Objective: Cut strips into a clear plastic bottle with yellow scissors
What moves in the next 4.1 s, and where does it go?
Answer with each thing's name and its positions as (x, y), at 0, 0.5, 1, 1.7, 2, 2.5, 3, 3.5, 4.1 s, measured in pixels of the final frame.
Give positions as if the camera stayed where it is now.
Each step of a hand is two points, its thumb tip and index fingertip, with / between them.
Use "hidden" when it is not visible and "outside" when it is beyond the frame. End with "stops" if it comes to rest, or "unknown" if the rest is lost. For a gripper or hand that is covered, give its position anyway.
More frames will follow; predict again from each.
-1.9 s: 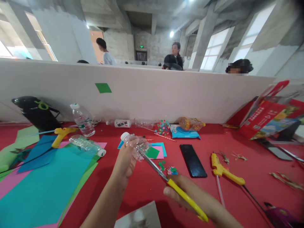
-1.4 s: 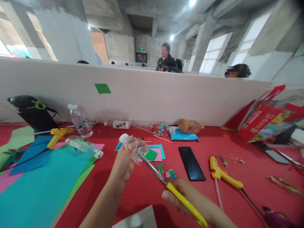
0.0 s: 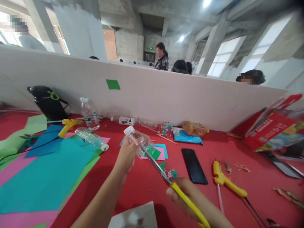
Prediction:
clear cut plastic bottle with white cap: (139, 141) (139, 140) (143, 143) (147, 144) (145, 142) (146, 143) (147, 144) (147, 145) (157, 156)
yellow-handled scissors: (173, 185) (172, 183) (174, 185) (175, 183) (175, 181) (177, 183) (177, 182) (175, 180) (182, 165)
left hand: (146, 137)/(144, 136) (146, 138)/(146, 137) (150, 139)/(149, 139) (155, 142)/(150, 139) (155, 142)/(149, 140) (152, 141)/(150, 139) (153, 143)/(150, 140) (154, 144)/(151, 140) (165, 153)/(161, 150)
right hand: (168, 187)/(176, 196) (165, 189)/(178, 198) (164, 187)/(178, 198) (169, 185)/(172, 198) (167, 188)/(175, 200) (168, 185)/(179, 197) (170, 183)/(180, 195) (167, 182)/(177, 193) (171, 171)/(178, 173)

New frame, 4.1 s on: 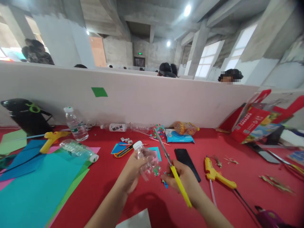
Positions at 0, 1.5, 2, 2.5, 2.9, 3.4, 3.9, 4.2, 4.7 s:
clear cut plastic bottle with white cap: (147, 161) (151, 173) (153, 173) (136, 152) (124, 148) (129, 149) (124, 148) stops
yellow-handled scissors: (172, 167) (161, 170) (159, 170) (170, 176) (166, 188) (164, 189) (164, 190) (163, 192) (162, 194)
left hand: (154, 157)/(151, 154) (153, 162)/(157, 159) (160, 160)/(159, 157) (141, 145)/(139, 145) (128, 141)/(131, 140) (131, 141)/(133, 141) (127, 140)/(128, 139) (128, 141)/(131, 141) (128, 142)/(132, 143)
right hand: (163, 175)/(169, 176) (169, 177)/(168, 176) (167, 177)/(165, 173) (163, 189)/(171, 182) (161, 204)/(176, 205) (160, 200)/(174, 207) (156, 199)/(171, 205) (158, 199)/(170, 208) (153, 201)/(168, 210)

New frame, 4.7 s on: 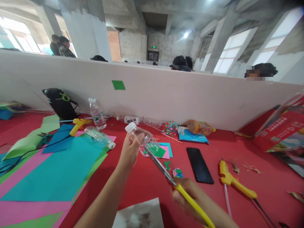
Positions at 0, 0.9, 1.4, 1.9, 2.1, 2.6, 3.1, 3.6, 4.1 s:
clear cut plastic bottle with white cap: (142, 139) (149, 141) (152, 143) (151, 143) (151, 143) (150, 143) (150, 142) (159, 149) (169, 159)
yellow-handled scissors: (177, 186) (179, 185) (180, 184) (182, 184) (181, 185) (181, 184) (181, 183) (193, 166) (191, 168)
left hand: (146, 133)/(149, 134) (153, 137)/(151, 136) (156, 140)/(154, 139) (156, 139)/(155, 139) (157, 139)/(155, 138) (156, 139)/(155, 139) (155, 140)/(155, 138) (163, 148)/(164, 143) (169, 163)/(174, 150)
right hand: (169, 191)/(182, 202) (168, 190)/(180, 201) (172, 188)/(181, 201) (174, 187)/(182, 201) (171, 189)/(184, 199) (169, 190)/(186, 196) (169, 191)/(188, 196) (177, 169)/(186, 174) (183, 170)/(189, 174)

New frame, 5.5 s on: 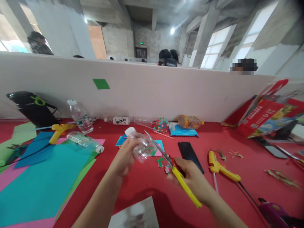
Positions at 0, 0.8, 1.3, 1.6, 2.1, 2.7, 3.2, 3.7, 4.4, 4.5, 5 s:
clear cut plastic bottle with white cap: (140, 144) (134, 141) (131, 140) (129, 140) (129, 140) (131, 141) (136, 143) (134, 142) (137, 143) stops
yellow-handled scissors: (173, 168) (171, 183) (172, 183) (171, 185) (172, 188) (172, 187) (172, 186) (171, 185) (172, 183) stops
left hand: (143, 138)/(144, 137) (136, 135)/(138, 133) (134, 134)/(134, 132) (130, 134)/(131, 132) (133, 136)/(137, 133) (135, 138)/(137, 136) (142, 141)/(143, 138) (142, 141)/(142, 138) (143, 143)/(145, 141) stops
right hand: (166, 178)/(177, 176) (170, 197)/(180, 200) (164, 192)/(179, 198) (159, 191)/(175, 193) (160, 195)/(173, 198) (161, 195)/(173, 199) (163, 191)/(172, 200) (161, 190)/(175, 197) (159, 189)/(176, 194) stops

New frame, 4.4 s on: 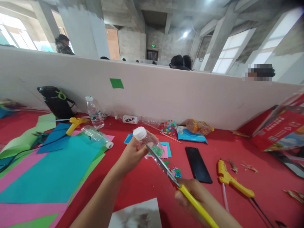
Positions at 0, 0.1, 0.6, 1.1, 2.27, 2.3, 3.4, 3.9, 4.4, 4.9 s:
clear cut plastic bottle with white cap: (148, 142) (149, 142) (149, 142) (149, 142) (168, 160) (168, 160) (143, 139) stops
yellow-handled scissors: (181, 186) (181, 186) (180, 185) (180, 183) (184, 169) (184, 169) (181, 184) stops
left hand: (155, 143)/(156, 140) (155, 143)/(157, 142) (155, 144)/(156, 141) (155, 142)/(156, 138) (168, 160)/(171, 150) (168, 160)/(171, 150) (145, 132)/(146, 131) (148, 134)/(147, 131) (146, 133)/(143, 130) (147, 134)/(146, 131)
right hand: (168, 190)/(184, 198) (169, 189)/(184, 198) (168, 189)/(183, 198) (171, 189)/(186, 198) (183, 171)/(189, 175) (183, 172)/(189, 175) (179, 192)/(185, 200) (178, 194)/(188, 202) (172, 189)/(185, 200) (171, 194)/(183, 199)

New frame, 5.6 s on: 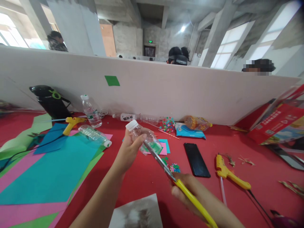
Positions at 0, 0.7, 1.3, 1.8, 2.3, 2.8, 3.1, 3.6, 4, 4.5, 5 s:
clear cut plastic bottle with white cap: (143, 137) (145, 138) (146, 138) (146, 138) (148, 139) (147, 138) (147, 138) (147, 140) (167, 155) (164, 156) (164, 158)
yellow-handled scissors: (177, 181) (178, 181) (178, 180) (177, 180) (178, 179) (178, 180) (178, 179) (185, 169) (186, 162) (179, 165) (177, 166)
left hand: (146, 134)/(146, 130) (151, 135)/(149, 132) (152, 137)/(150, 133) (152, 137)/(150, 134) (150, 141)/(150, 134) (150, 141)/(148, 133) (148, 143)/(147, 133) (152, 139)/(150, 132) (163, 156)/(168, 143) (164, 152)/(168, 143) (161, 150)/(166, 143)
right hand: (170, 185)/(180, 192) (171, 185)/(181, 192) (171, 185)/(182, 194) (167, 185)/(182, 192) (170, 182)/(182, 193) (166, 182)/(182, 191) (166, 183)/(182, 191) (174, 171)/(185, 174) (180, 164)/(187, 166) (180, 169)/(184, 168) (178, 170)/(183, 169)

